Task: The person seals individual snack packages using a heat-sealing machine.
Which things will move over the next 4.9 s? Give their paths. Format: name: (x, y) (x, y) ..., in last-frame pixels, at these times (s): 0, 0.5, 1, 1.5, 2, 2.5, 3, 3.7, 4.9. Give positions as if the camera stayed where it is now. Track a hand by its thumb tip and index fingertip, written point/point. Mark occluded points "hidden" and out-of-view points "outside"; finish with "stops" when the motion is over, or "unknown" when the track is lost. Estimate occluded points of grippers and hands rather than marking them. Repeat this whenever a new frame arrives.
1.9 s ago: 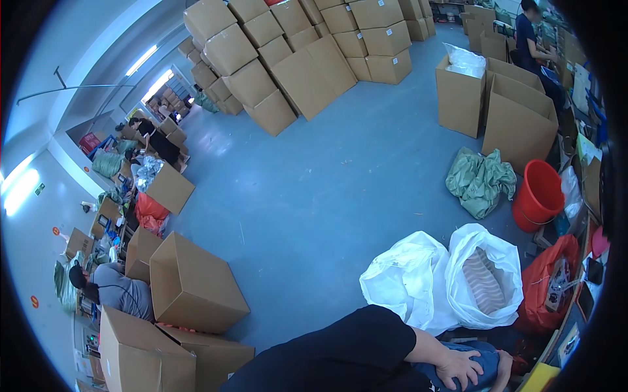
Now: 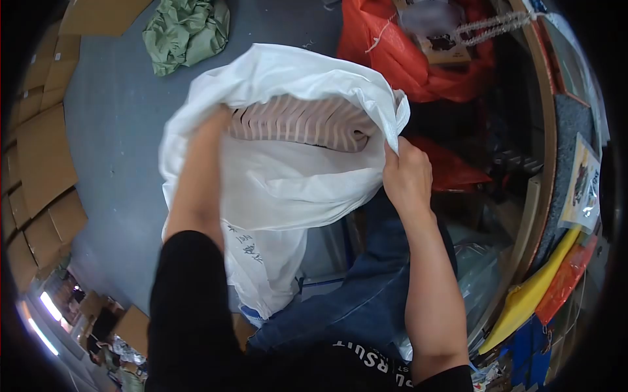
white woven sack: (285, 147) (266, 122) (258, 113) (253, 113) (264, 110) (271, 109) (278, 108) (265, 127) (270, 165)
stack of printed snack pouches: hidden hidden hidden hidden hidden hidden hidden (219, 167) (415, 381)
left hand: (230, 103)/(221, 87) (229, 101)/(218, 94) (240, 117)/(224, 96) (238, 110)/(232, 106) (234, 110)/(229, 108) (238, 110)/(227, 90) (228, 112)/(221, 104) (213, 160)/(222, 160) (267, 302)/(292, 252)
right hand: (391, 146)/(395, 151) (381, 150)/(383, 150) (358, 141)/(359, 137) (352, 130)/(356, 133) (358, 136)/(357, 131) (358, 129)/(358, 130) (358, 128)/(354, 124) (342, 125)/(346, 130) (429, 387)/(427, 374)

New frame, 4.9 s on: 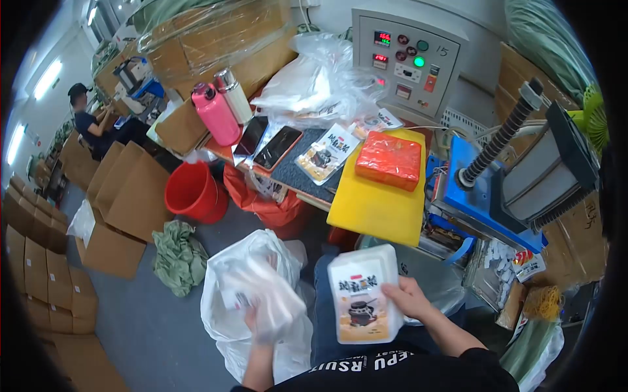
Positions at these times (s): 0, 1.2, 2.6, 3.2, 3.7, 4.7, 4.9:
stack of printed snack pouches: (364, 295) (387, 326) (399, 334) (374, 332) (363, 337) (351, 332) (364, 318)
thick stack of printed snack pouches: (261, 294) (306, 144) stops
left hand: (259, 307)/(262, 290) (353, 291)/(353, 271) (382, 334)/(387, 314) (369, 333)/(378, 311) (348, 336)/(363, 320) (329, 329)/(351, 312) (313, 325)/(325, 313)
right hand: (381, 289)/(374, 288) (399, 328)/(390, 323) (425, 342)/(426, 333) (447, 326)/(442, 328) (573, 298)/(573, 298) (359, 323)/(356, 328) (382, 314)/(373, 309)

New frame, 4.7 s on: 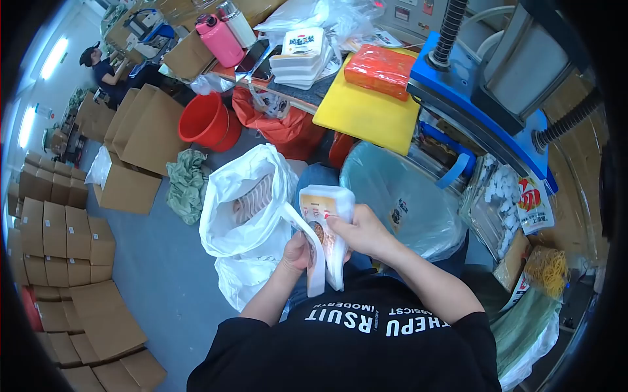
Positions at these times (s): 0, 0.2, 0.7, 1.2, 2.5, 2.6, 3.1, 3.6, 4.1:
stack of printed snack pouches: (324, 235) (342, 225) (345, 219) (307, 234) (339, 252) (343, 248) (313, 234) (320, 260) (320, 229)
left hand: (302, 230)/(330, 217) (292, 230)/(305, 218) (307, 240)/(311, 238) (292, 227)/(301, 209) (343, 246)/(362, 239) (343, 244)/(365, 238) (274, 216)/(301, 217) (313, 276)/(285, 252) (308, 233)/(299, 205)
right hand: (327, 220)/(327, 230) (355, 216)/(349, 212) (388, 209)/(372, 198) (373, 259)/(367, 272) (365, 234)/(371, 220) (381, 226)/(390, 196) (335, 234)/(334, 221) (345, 281)/(351, 225) (328, 231)/(327, 217)

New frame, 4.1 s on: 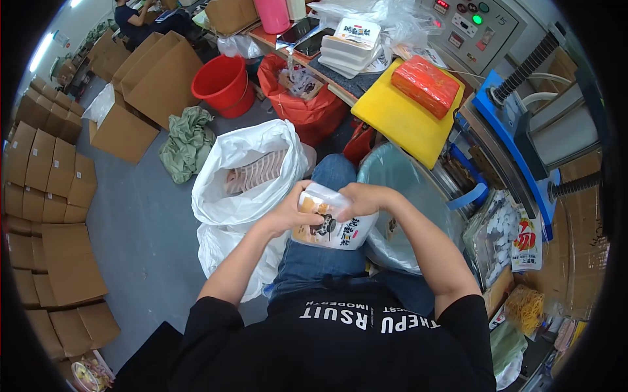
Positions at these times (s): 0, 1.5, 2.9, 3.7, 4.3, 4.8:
stack of printed snack pouches: (333, 219) (321, 212) (313, 216) (409, 96) (416, 95) (418, 102)
left hand: (323, 220)/(316, 189) (315, 217)/(310, 190) (294, 227)/(293, 218) (391, 90)/(388, 55) (384, 81)/(352, 48) (325, 235)/(327, 217)
right hand: (341, 223)/(340, 209) (353, 209)/(344, 190) (366, 195)/(359, 187) (380, 268)/(382, 250) (382, 267)/(383, 246) (349, 298)/(337, 287)

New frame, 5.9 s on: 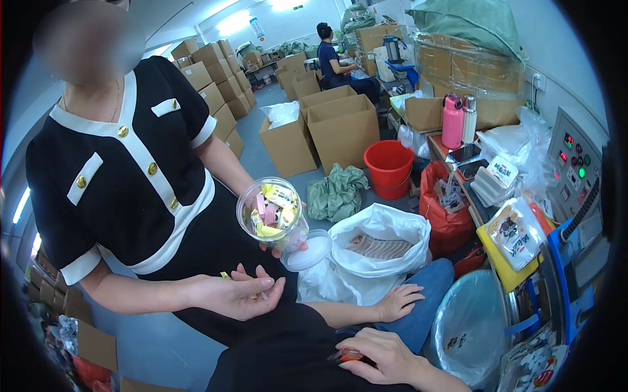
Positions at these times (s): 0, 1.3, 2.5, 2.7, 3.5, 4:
orange candy in clear wrapper: (349, 356) (392, 304) (387, 309) (385, 310) (379, 317) (377, 320)
right hand: (343, 363)/(340, 346) (402, 310)/(394, 292) (390, 316)/(387, 300) (387, 318)/(384, 301) (387, 325)/(382, 309) (384, 326)/(380, 311)

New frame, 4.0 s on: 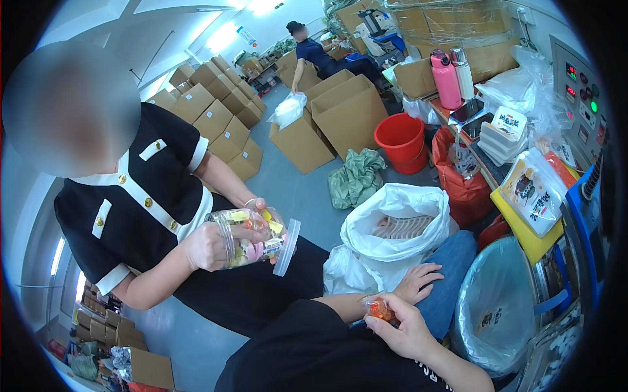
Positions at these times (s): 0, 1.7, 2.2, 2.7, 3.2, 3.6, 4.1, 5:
orange candy in clear wrapper: (379, 311) (400, 277) (294, 293) (395, 298) (466, 345) (443, 347) (447, 347) (471, 342)
orange candy in clear wrapper: hidden (257, 250) (267, 283) (389, 302) (451, 343) (436, 347) (440, 339) (462, 338)
left hand: (430, 287)/(441, 276) (429, 284)/(442, 273) (260, 300)/(260, 286) (333, 290)/(350, 293) (454, 330)/(462, 330) (453, 327)/(454, 334) (445, 327)/(443, 334) (460, 332)/(463, 333)
right hand: (368, 321)/(366, 304) (383, 284)/(386, 276) (269, 307)/(261, 259) (394, 304)/(394, 293) (464, 335)/(464, 332) (454, 338)/(454, 334) (448, 345)/(456, 334) (468, 343)/(470, 335)

